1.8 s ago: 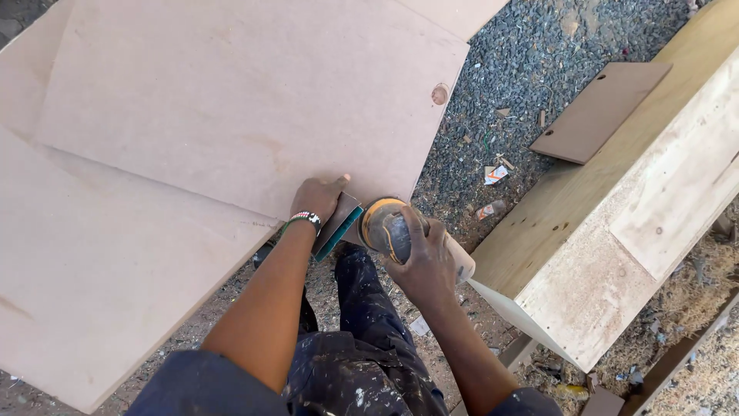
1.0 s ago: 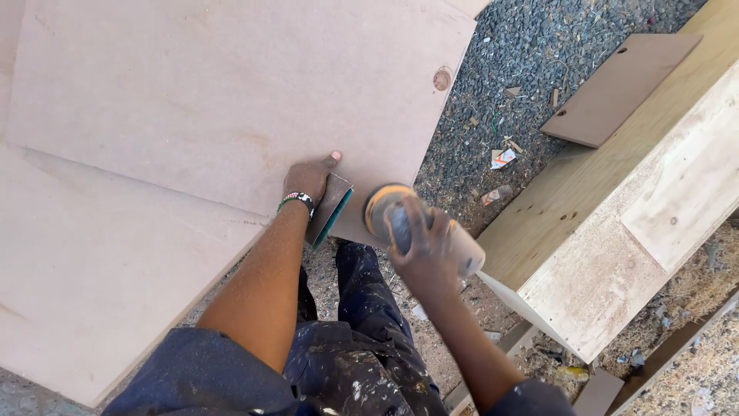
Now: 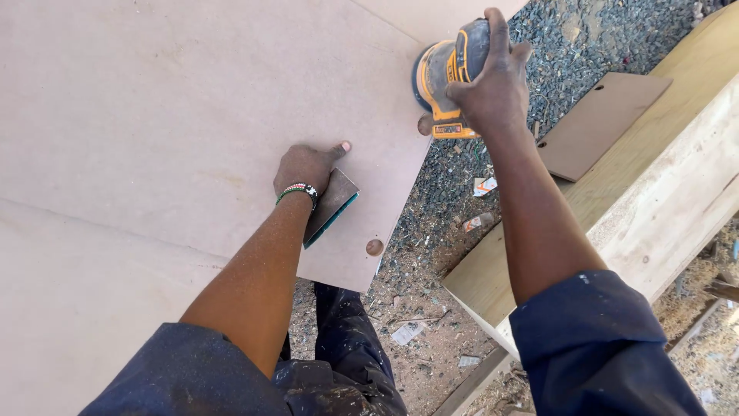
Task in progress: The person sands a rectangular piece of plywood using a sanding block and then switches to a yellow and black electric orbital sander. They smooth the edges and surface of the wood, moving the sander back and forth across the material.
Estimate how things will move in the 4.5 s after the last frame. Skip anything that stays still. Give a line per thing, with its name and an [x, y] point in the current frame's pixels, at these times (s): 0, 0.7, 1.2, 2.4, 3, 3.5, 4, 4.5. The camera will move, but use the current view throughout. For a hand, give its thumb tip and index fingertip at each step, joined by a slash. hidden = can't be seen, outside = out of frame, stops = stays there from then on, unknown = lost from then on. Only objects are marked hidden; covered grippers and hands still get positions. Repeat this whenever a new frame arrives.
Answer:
yellow and black orbital sander: [455, 79] [331, 309] [201, 368] [117, 374] [200, 391] [315, 414] outside outside
rectangular plywood panel with hinge holes and edge strip: [202, 110] [202, 110] [202, 110] [241, 141] [237, 174] [280, 154] [233, 188] [143, 246]
folded brown and teal sandpaper: [331, 209] [282, 297] [158, 317] [3, 308] stops
left hand: [349, 144]/[322, 171] [270, 235]/[287, 249] [63, 287]/[129, 281] [119, 168]/[3, 128] [137, 257]/[58, 230] [302, 273]/[309, 266] [295, 276]/[279, 264] [11, 246]/[8, 197]
right hand: [454, 93]/[491, 10] [320, 326]/[350, 269] [194, 391]/[237, 325] [110, 401]/[155, 339] [189, 406]/[258, 361] outside/[371, 391] outside unknown

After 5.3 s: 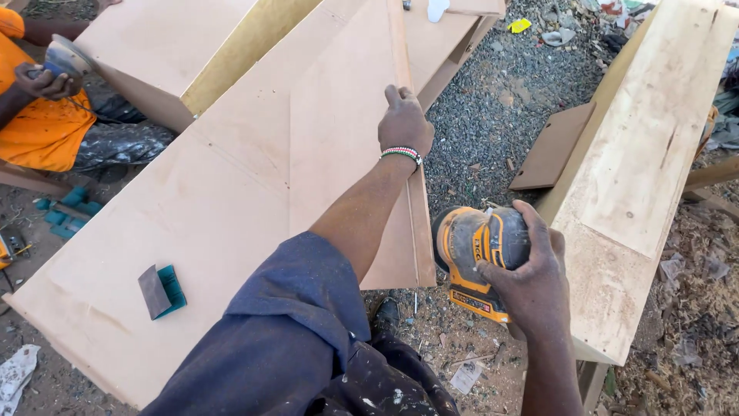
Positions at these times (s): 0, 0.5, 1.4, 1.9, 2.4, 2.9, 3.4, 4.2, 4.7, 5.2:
yellow and black orbital sander: [483, 252] [488, 245] [428, 185] [398, 203] [407, 216] [420, 237] [425, 253] [352, 204] [367, 240] [356, 264]
rectangular plywood panel with hinge holes and edge strip: [358, 156] [358, 151] [282, 123] [288, 115] [284, 127] [291, 158] [272, 164] [264, 155] stops
left hand: [417, 123]/[406, 100] [442, 147]/[443, 144] [397, 182]/[405, 158] [409, 167]/[416, 137] [364, 226]/[351, 223] [385, 257]/[373, 260] [389, 236]/[372, 237] [330, 197]/[334, 185] [340, 208]/[331, 181] [340, 207]/[329, 179]
right hand: [484, 268]/[515, 203] [478, 263]/[518, 225] [420, 193]/[463, 176] [392, 213]/[429, 194] [404, 227]/[439, 207] [419, 250]/[455, 224] [435, 257]/[461, 242] [344, 216]/[370, 186] [365, 246]/[399, 231] [357, 278]/[385, 255]

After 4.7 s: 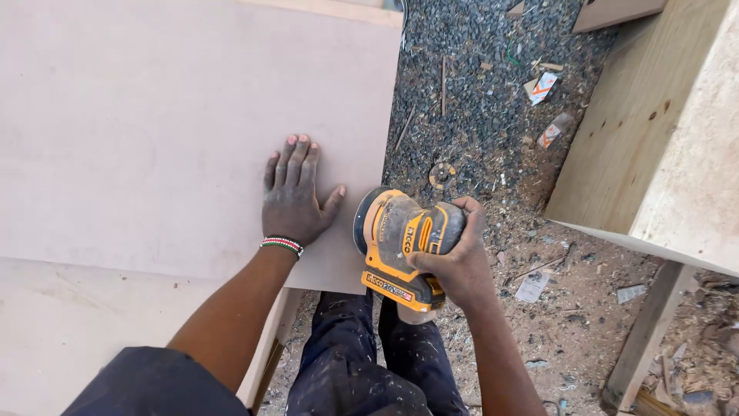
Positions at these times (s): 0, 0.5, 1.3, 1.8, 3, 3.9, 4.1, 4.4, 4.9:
yellow and black orbital sander: [406, 243] [400, 286] [401, 300] [421, 195] [380, 292] [387, 287] [406, 190] [396, 213] [406, 255]
left hand: [344, 187]/[315, 146] [344, 188]/[310, 147] [339, 185]/[305, 146] [341, 180]/[307, 143] [337, 184]/[305, 148] [324, 181]/[310, 147] [326, 181]/[313, 147] [322, 179]/[312, 146] [340, 182]/[310, 147]
right hand: [407, 260]/[453, 208] [408, 311]/[441, 257] [412, 305]/[428, 264] [436, 201]/[456, 163] [394, 275]/[382, 274] [382, 320]/[421, 267] [409, 204]/[437, 151] [390, 237]/[423, 179] [412, 261]/[439, 215]

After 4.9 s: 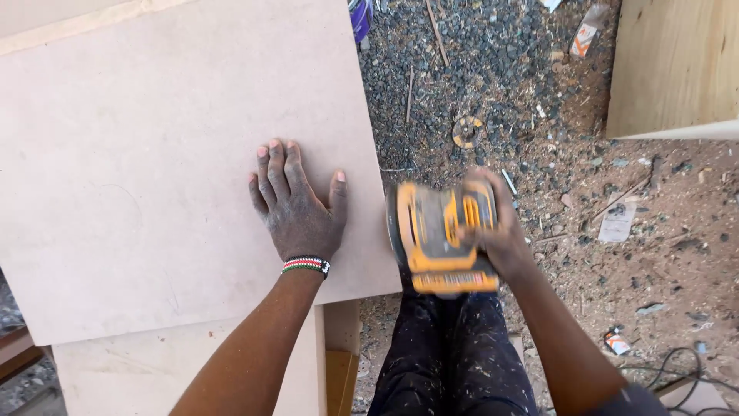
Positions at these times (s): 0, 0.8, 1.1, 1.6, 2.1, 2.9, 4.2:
yellow and black orbital sander: [442, 233] [447, 298] [424, 177] [431, 281] [420, 149] [402, 29] [431, 200]
left hand: [339, 173]/[291, 145] [331, 173]/[288, 146] [330, 172]/[288, 145] [331, 171]/[287, 142] [335, 174]/[292, 146] [300, 105]/[296, 123] [313, 11]/outside
right hand: [450, 239]/[469, 173] [454, 304]/[461, 242] [439, 176]/[443, 124] [437, 254]/[419, 259] [426, 128]/[413, 126] [409, 37]/outside [442, 199]/[463, 151]

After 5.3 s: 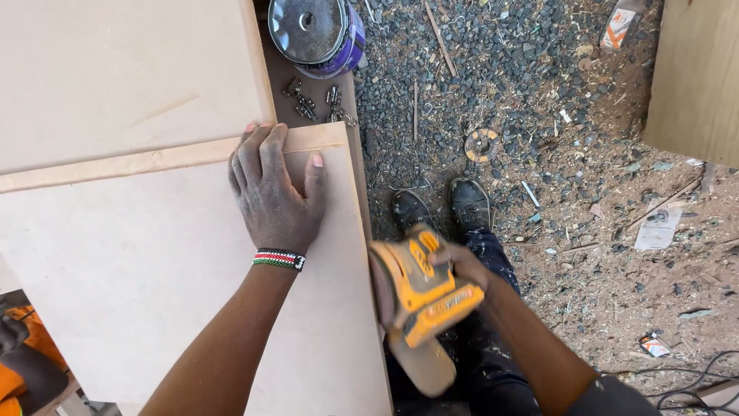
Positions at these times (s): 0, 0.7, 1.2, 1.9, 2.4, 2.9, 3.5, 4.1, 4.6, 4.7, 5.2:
yellow and black orbital sander: [418, 287] [426, 306] [419, 211] [416, 257] [416, 234] [405, 202] [426, 317] [407, 156] [375, 358] [364, 301] [374, 325]
left hand: [317, 153]/[286, 130] [314, 153]/[281, 124] [324, 153]/[289, 126] [319, 158]/[280, 126] [320, 154]/[281, 125] [320, 163]/[279, 130] [320, 161]/[283, 130] [281, 169]/[272, 141] [278, 335]/[289, 295] [283, 333]/[289, 298] [254, 350]/[277, 315]
right hand: [426, 249]/[406, 245] [440, 308]/[446, 250] [430, 214]/[445, 139] [432, 267]/[455, 196] [431, 243]/[450, 168] [412, 188]/[402, 176] [437, 309]/[429, 273] [422, 168]/[440, 72] [399, 386]/[395, 350] [377, 326]/[367, 266] [395, 337]/[352, 286]

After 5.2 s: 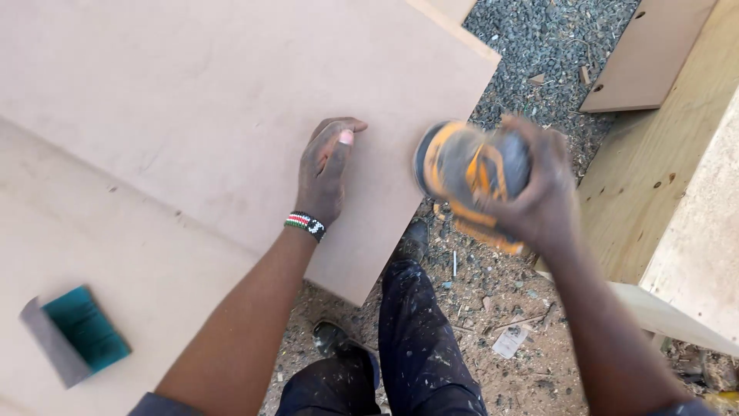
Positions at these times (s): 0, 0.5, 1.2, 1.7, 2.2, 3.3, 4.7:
yellow and black orbital sander: [473, 176] [391, 317] [493, 165] [521, 105] [420, 251] [477, 184] [473, 147]
left hand: [345, 133]/[367, 133] [313, 259]/[325, 262] [454, 71]/[452, 34] [457, 84]/[451, 37] [455, 90]/[447, 35] [454, 92]/[446, 35] [465, 75]/[443, 46]
right hand: [483, 194]/[505, 122] [389, 358]/[417, 308] [495, 182]/[536, 143] [539, 98]/[550, 90] [442, 244]/[431, 224] [500, 183]/[495, 173] [492, 142]/[481, 135]

